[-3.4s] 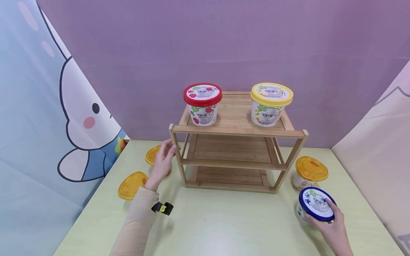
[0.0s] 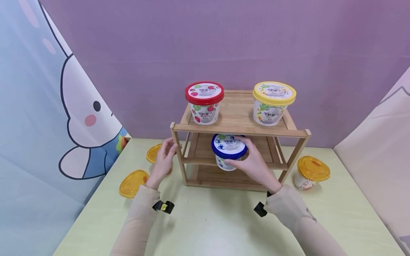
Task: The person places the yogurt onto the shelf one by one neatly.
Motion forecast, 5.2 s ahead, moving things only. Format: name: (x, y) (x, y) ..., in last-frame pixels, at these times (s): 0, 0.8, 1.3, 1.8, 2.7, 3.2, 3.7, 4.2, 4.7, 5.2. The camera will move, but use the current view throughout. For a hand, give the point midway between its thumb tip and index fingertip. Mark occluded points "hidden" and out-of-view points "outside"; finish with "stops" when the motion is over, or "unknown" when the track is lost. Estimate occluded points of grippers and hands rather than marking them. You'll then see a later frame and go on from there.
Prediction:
white yogurt tub with blue lid: (229, 151) (211, 146) (206, 145) stops
right hand: (230, 148) (211, 136) (206, 134) (205, 135) (205, 134) (209, 139) (220, 149) (237, 161) (262, 171) (291, 184)

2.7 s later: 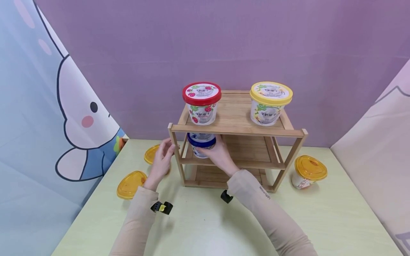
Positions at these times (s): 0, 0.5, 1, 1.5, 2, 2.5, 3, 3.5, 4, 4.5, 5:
right hand: (203, 135) (207, 139) (218, 149) (235, 161) (260, 171) (289, 183) (311, 184) (320, 177) (315, 171) (310, 173) (308, 174)

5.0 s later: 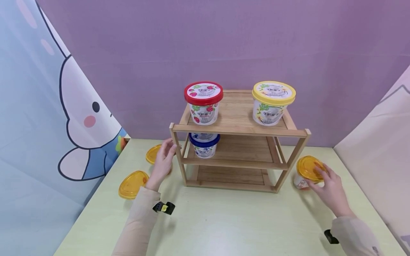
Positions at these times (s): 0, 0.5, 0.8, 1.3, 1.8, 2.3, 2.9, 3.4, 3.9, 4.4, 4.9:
yogurt cup with orange triangular lid: (309, 172) (309, 173) (308, 174) (309, 174) (310, 174) (310, 175) (311, 174) (317, 175) (321, 175) (324, 175) (311, 171)
right hand: (311, 174) (308, 176) (308, 176) (319, 174) (316, 173) (313, 173) (314, 174) (320, 176) (326, 177) (329, 177) (315, 174)

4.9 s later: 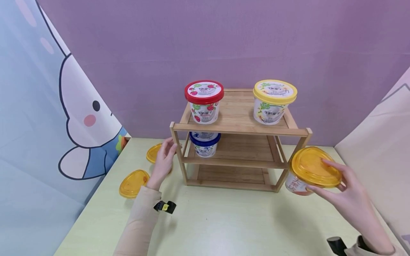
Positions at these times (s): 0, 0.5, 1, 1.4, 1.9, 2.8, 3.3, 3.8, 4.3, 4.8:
yogurt cup with orange triangular lid: (312, 171) (286, 164) (274, 156) (271, 152) (267, 150) (264, 147) stops
right hand: (317, 174) (290, 165) (276, 154) (272, 149) (269, 141) (266, 136) (266, 135) (272, 138) (281, 153) (297, 162)

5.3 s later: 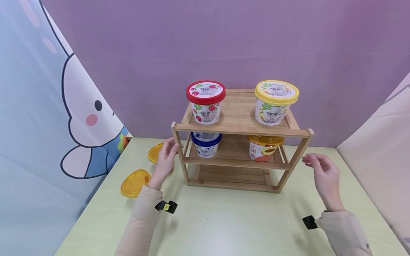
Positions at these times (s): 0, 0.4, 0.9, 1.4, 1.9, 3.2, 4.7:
left hand: (177, 142) (176, 142) (176, 141) (173, 141) (162, 150) (143, 182) (139, 180)
right hand: (308, 155) (302, 152) (298, 151) stops

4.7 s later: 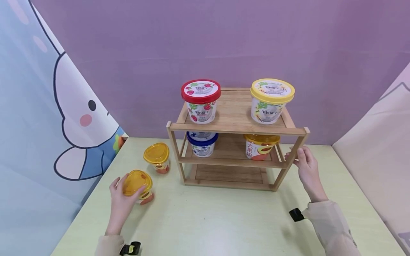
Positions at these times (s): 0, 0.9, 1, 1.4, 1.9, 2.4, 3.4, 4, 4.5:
yogurt cup with orange triangular lid: (139, 187) (138, 187) (138, 187) (138, 187) (142, 186) (152, 185) (175, 185) (196, 185) (215, 185)
left hand: (135, 181) (126, 187) (126, 186) (125, 186) (128, 185) (137, 182) (161, 182) (183, 181) (202, 180)

